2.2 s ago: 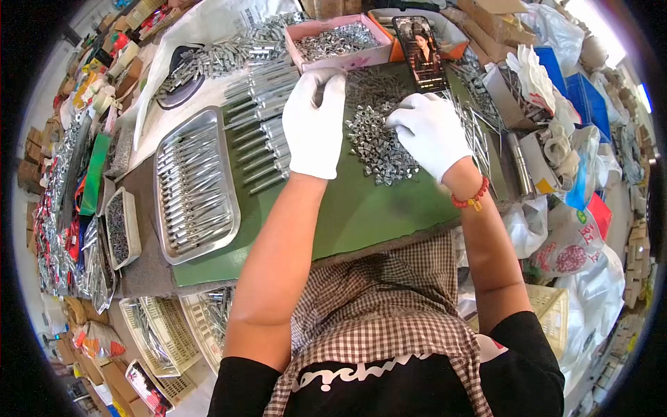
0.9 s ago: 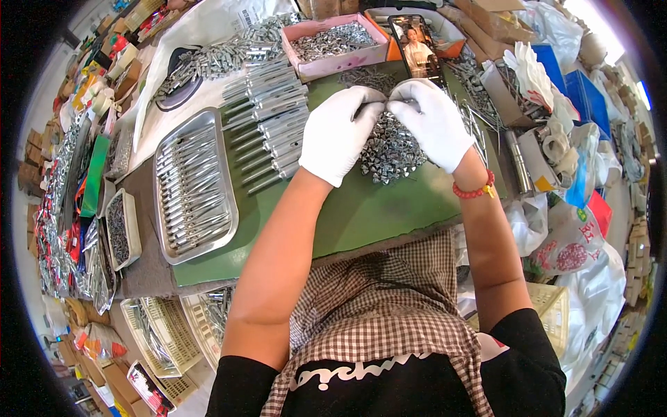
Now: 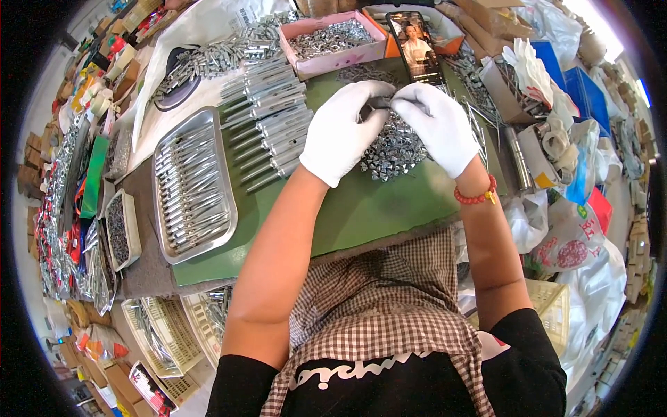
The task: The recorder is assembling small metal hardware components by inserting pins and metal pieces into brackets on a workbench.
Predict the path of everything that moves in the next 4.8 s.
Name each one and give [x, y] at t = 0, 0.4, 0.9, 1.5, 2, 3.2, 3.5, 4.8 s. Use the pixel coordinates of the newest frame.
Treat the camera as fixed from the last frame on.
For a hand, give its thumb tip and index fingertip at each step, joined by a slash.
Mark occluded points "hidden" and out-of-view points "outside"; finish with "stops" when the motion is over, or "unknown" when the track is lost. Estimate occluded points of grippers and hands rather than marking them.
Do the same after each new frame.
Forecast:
left hand: [383, 112]/[384, 93] [351, 87]/[353, 80] [330, 81]/[332, 71] [331, 84]/[334, 73] [365, 99]/[362, 88] [339, 82]/[342, 75] [306, 158]/[303, 150] [320, 202]/[321, 189]
right hand: [397, 108]/[398, 104] [432, 162]/[433, 158] [433, 131]/[432, 129] [392, 90]/[398, 87] [390, 104]/[388, 98] [412, 181]/[414, 175] [412, 174]/[414, 171] [398, 93]/[397, 90]

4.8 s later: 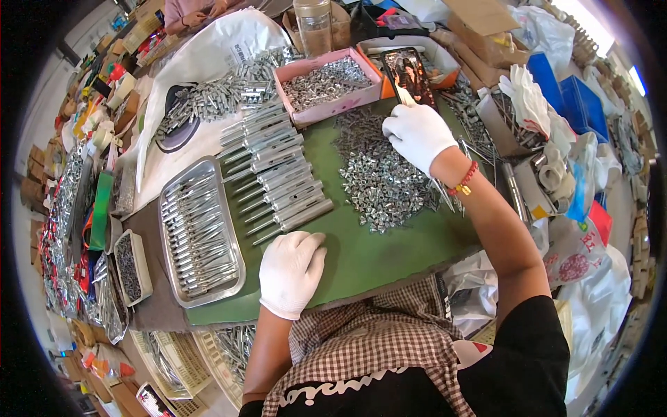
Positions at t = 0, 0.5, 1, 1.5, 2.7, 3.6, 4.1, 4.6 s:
left hand: [320, 251]/[320, 239] [366, 238]/[361, 224] [364, 248]/[363, 242] [358, 264]/[357, 258] [323, 249]/[325, 252] [349, 265]/[345, 262] [351, 264]/[347, 262] [356, 272]/[355, 266]
right hand: [391, 135]/[390, 132] [375, 223]/[371, 213] [376, 240]/[375, 232] [375, 258]/[378, 252] [361, 264]/[362, 260] [363, 265]/[361, 257] [384, 237]/[387, 235] [369, 270]/[370, 261]

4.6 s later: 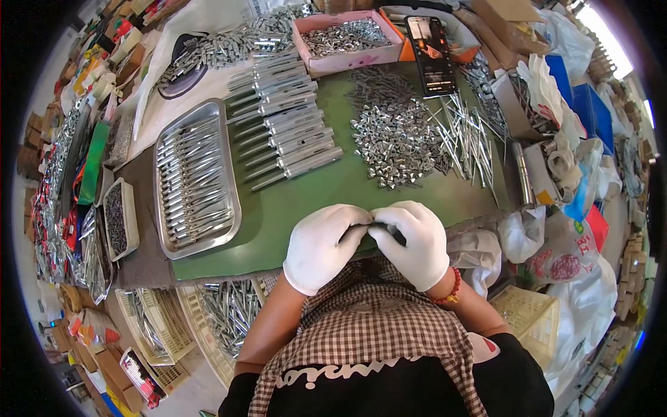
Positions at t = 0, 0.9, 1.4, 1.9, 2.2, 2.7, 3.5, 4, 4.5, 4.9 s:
long metal bracket with rod: [298, 168] [298, 168] [303, 165] [302, 175] [320, 184] [333, 189] [372, 229] [377, 222] stops
small dark metal hand tool: hidden hidden hidden hidden [390, 140] [419, 217] [422, 211] [447, 186] [403, 215] [395, 214]
left hand: [363, 228]/[363, 221] [361, 238]/[359, 230] [307, 192]/[297, 167] [303, 195]/[298, 175] [316, 196]/[311, 178] [334, 201]/[331, 184] [363, 234]/[378, 213] [364, 229]/[375, 216] [369, 226]/[372, 213] [366, 226]/[369, 214]
right hand: [377, 228]/[380, 217] [437, 188]/[440, 184] [384, 62]/[382, 58] [361, 31]/[364, 28] [382, 143]/[390, 139] [414, 212]/[402, 212] [406, 216]/[401, 211] [433, 189]/[436, 181] [394, 219]/[398, 209] [388, 215]/[393, 208]

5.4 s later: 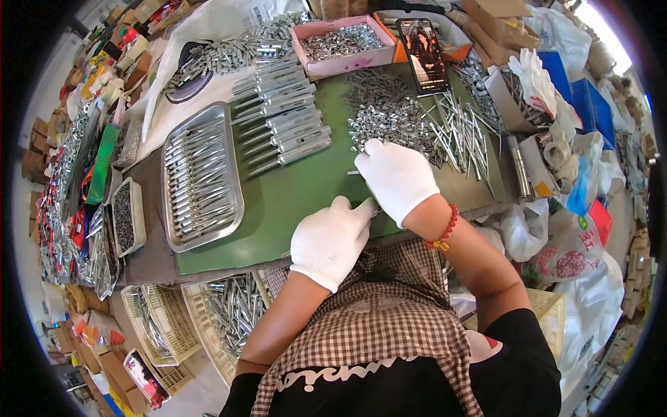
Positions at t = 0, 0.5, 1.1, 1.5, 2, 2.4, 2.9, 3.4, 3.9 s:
long metal bracket with rod: [372, 213] [374, 210] [371, 211] [372, 207] [375, 206] [308, 250] hidden hidden hidden
long metal bracket with rod: [274, 108] [274, 108] [274, 108] [274, 108] [274, 108] [274, 108] [274, 108] [282, 93] [310, 128]
small dark metal hand tool: [354, 173] [405, 202] [390, 209] [390, 208] [416, 172] [419, 186] [403, 192] [375, 202] [397, 195]
left hand: [360, 222]/[367, 209] [363, 220]/[367, 208] [360, 224]/[366, 212] [361, 223]/[366, 210] [363, 222]/[366, 210] [374, 215]/[366, 213] [238, 300]/[227, 288] [282, 112]/[277, 103] [314, 140]/[311, 116]
right hand: [372, 173]/[371, 169] [407, 203]/[405, 197] [386, 209]/[381, 200] [389, 210]/[384, 198] [429, 152]/[400, 178] [433, 168]/[401, 196] [402, 173]/[390, 192] [367, 185]/[363, 189] [391, 191]/[374, 171]

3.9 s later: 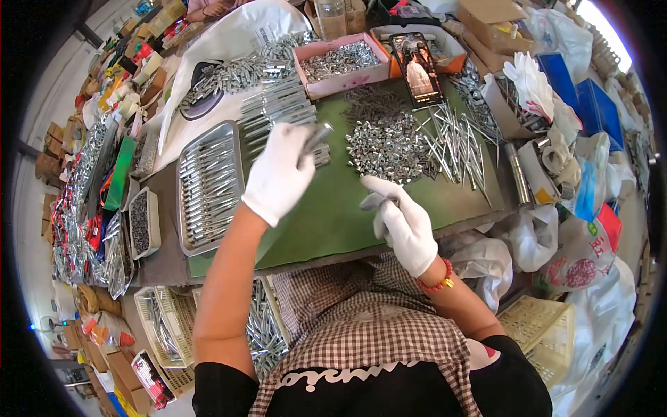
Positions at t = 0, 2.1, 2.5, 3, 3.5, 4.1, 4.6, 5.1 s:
long metal bracket with rod: [310, 144] [277, 253] [276, 254] [302, 251] [356, 234] [374, 224] stops
small dark metal hand tool: [390, 205] hidden hidden hidden hidden [422, 190] [407, 220] [415, 190]
crumpled off-white rag: [558, 164] [567, 148] [320, 240] [423, 214] [545, 150] [550, 158] stops
left hand: [313, 154]/[311, 133] [279, 256]/[281, 238] [278, 256]/[277, 238] [304, 253]/[307, 236] [344, 243]/[353, 233] [365, 234]/[373, 222] stops
right hand: [384, 201]/[368, 182] [563, 149]/[572, 146] [345, 258]/[334, 244] [444, 227]/[434, 211] [534, 161]/[542, 144] [416, 190]/[423, 187] [393, 223]/[394, 215] [408, 190]/[411, 184]

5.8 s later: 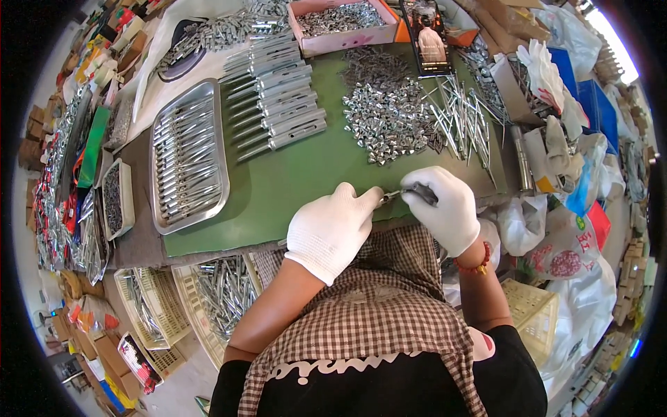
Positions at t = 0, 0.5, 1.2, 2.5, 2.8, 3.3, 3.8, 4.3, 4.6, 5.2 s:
long metal bracket with rod: [282, 140] [282, 140] [282, 140] [282, 140] [307, 138] [317, 190] [334, 184] [359, 199] [361, 198] [366, 199]
small dark metal hand tool: [424, 193] [399, 200] [433, 160] [417, 184] [387, 195] [412, 190] stops
left hand: [361, 212]/[370, 199] [363, 215]/[371, 197] [369, 212]/[375, 195] [285, 186]/[285, 167] [303, 148]/[299, 133] [322, 187]/[318, 165] [329, 197]/[329, 179] [356, 214]/[355, 188] [355, 207]/[364, 181] [358, 204]/[372, 189]
right hand: [410, 195]/[407, 182] [392, 202]/[388, 190] [448, 136]/[419, 165] [419, 157]/[408, 161] [380, 181]/[376, 180] [396, 188]/[393, 171] [393, 196]/[384, 183] [392, 197]/[388, 192] [395, 198]/[395, 187] [393, 200]/[393, 186]

